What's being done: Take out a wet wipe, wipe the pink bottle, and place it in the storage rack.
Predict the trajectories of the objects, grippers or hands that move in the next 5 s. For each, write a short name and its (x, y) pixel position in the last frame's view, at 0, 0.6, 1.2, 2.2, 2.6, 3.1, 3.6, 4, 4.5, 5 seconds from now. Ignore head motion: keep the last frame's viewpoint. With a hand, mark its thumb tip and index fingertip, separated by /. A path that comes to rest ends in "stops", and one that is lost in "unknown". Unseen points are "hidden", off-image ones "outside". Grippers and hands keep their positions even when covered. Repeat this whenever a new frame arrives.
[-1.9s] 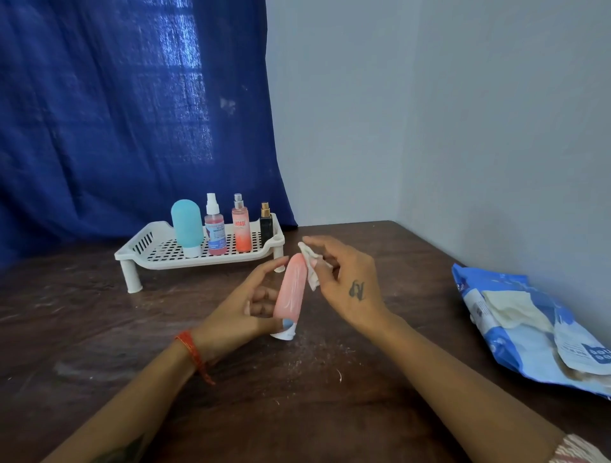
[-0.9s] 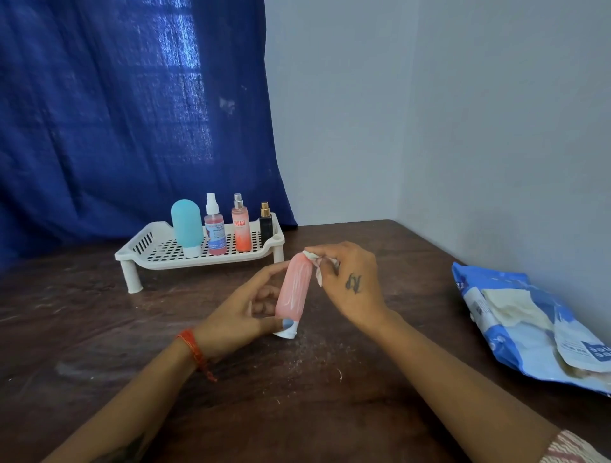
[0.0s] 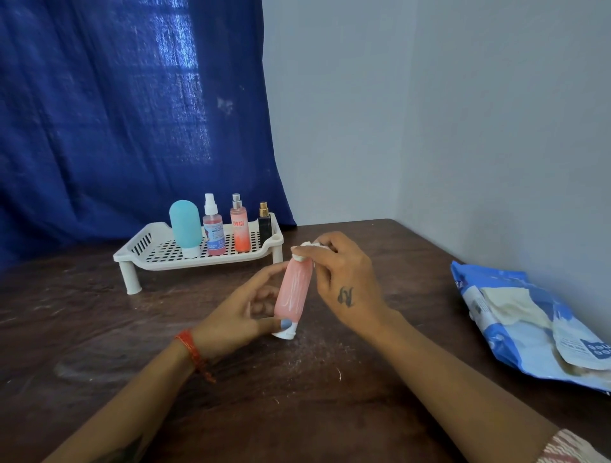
white wet wipe: (306, 249) (305, 260) (317, 270) (312, 279) (307, 272) (306, 272) (298, 265) (306, 261) (295, 261) (293, 269)
left hand: (295, 323)/(295, 261) (298, 327)/(292, 261) (291, 324)/(288, 256) (292, 327)/(285, 249) stops
right hand: (309, 268)/(299, 248) (299, 261)/(294, 241) (306, 266)/(307, 259) (299, 273)/(302, 267) (296, 269)/(297, 256) (294, 272)/(294, 258) (292, 271)/(290, 256) (301, 264)/(300, 250) (300, 269)/(294, 259) (304, 275)/(292, 269)

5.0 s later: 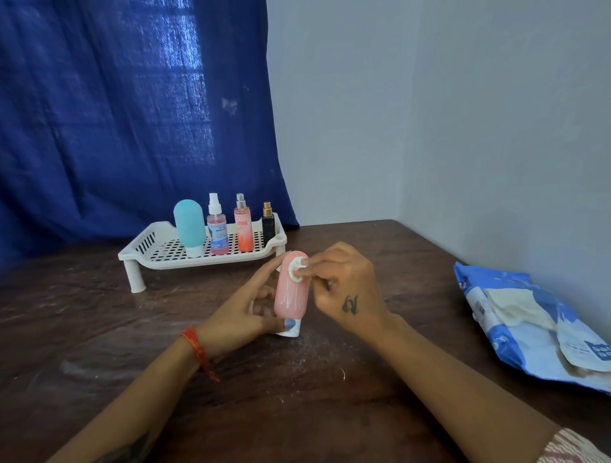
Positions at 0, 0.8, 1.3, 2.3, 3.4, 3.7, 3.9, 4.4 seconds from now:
white wet wipe: (297, 268) (310, 261) (312, 275) (305, 283) (304, 289) (296, 311) (296, 286) (289, 284)
right hand: (308, 274)/(296, 268) (309, 269)/(307, 258) (306, 266)/(309, 265) (297, 275)/(299, 274) (298, 279)/(300, 279) (288, 300)/(288, 296) (291, 283)/(291, 277) (286, 278)/(287, 272)

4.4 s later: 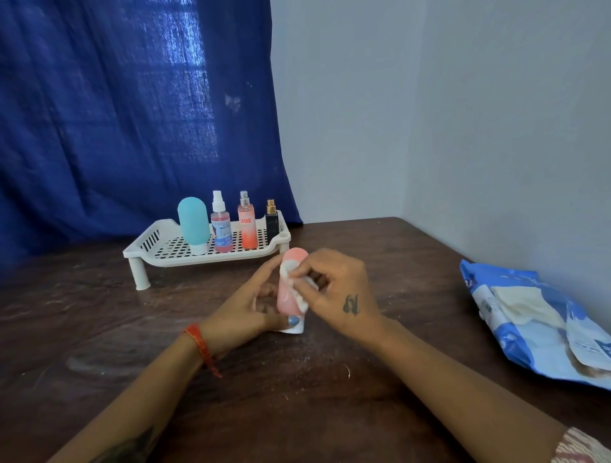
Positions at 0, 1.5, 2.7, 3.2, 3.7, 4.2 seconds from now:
pink squeeze bottle with white cap: (292, 289) (293, 289) (299, 290) (293, 287) (296, 288) (282, 270)
white wet wipe: (294, 282) (285, 289) (309, 254) (286, 297) (310, 259) (302, 301)
left hand: (301, 320)/(293, 250) (300, 320)/(297, 254) (307, 322)/(297, 249) (297, 322)/(290, 252) (300, 316)/(291, 249) (284, 298)/(270, 240)
right hand: (291, 275)/(292, 270) (298, 289)/(286, 290) (308, 249)/(310, 240) (290, 304)/(284, 295) (316, 268)/(310, 254) (308, 295)/(298, 295)

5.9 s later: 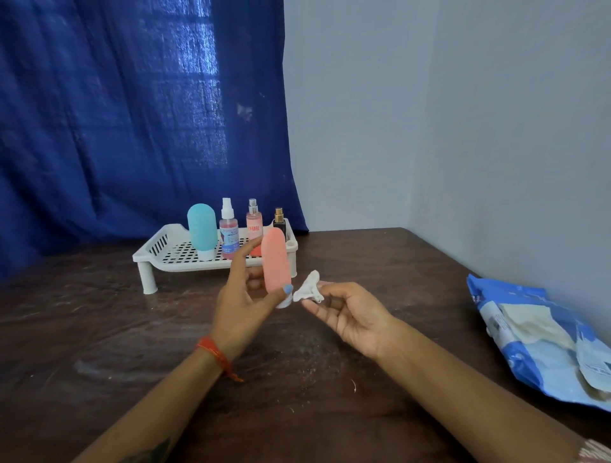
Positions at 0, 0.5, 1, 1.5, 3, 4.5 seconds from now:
pink squeeze bottle with white cap: (277, 266) (300, 287) (295, 280) (304, 286) (286, 273) (161, 210)
white wet wipe: (309, 288) (337, 260) (300, 275) (323, 263) (329, 307) (329, 307)
left hand: (295, 287)/(267, 239) (304, 308)/(278, 241) (295, 296)/(279, 241) (284, 315)/(293, 251) (287, 298)/(258, 236) (158, 238)/(129, 208)
right hand: (310, 292)/(303, 286) (341, 258)/(338, 246) (313, 286)/(305, 274) (331, 270)/(327, 259) (298, 259)/(300, 249) (163, 194)/(142, 190)

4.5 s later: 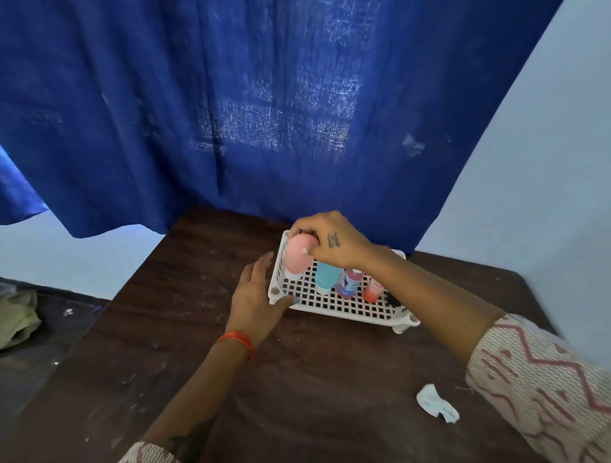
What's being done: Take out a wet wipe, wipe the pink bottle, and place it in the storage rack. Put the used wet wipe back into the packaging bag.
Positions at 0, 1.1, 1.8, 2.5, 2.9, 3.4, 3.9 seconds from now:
white wet wipe: (437, 404) (437, 404) (437, 404) (462, 403) (549, 436) outside outside
left hand: (299, 298)/(271, 250) (298, 287)/(280, 241) (431, 352)/(422, 303) (451, 403)/(454, 405) (536, 422)/(532, 414) outside outside
right hand: (309, 251)/(289, 240) (310, 252)/(299, 230) (455, 338)/(462, 317) (465, 410)/(466, 408) (562, 445)/(565, 433) outside outside

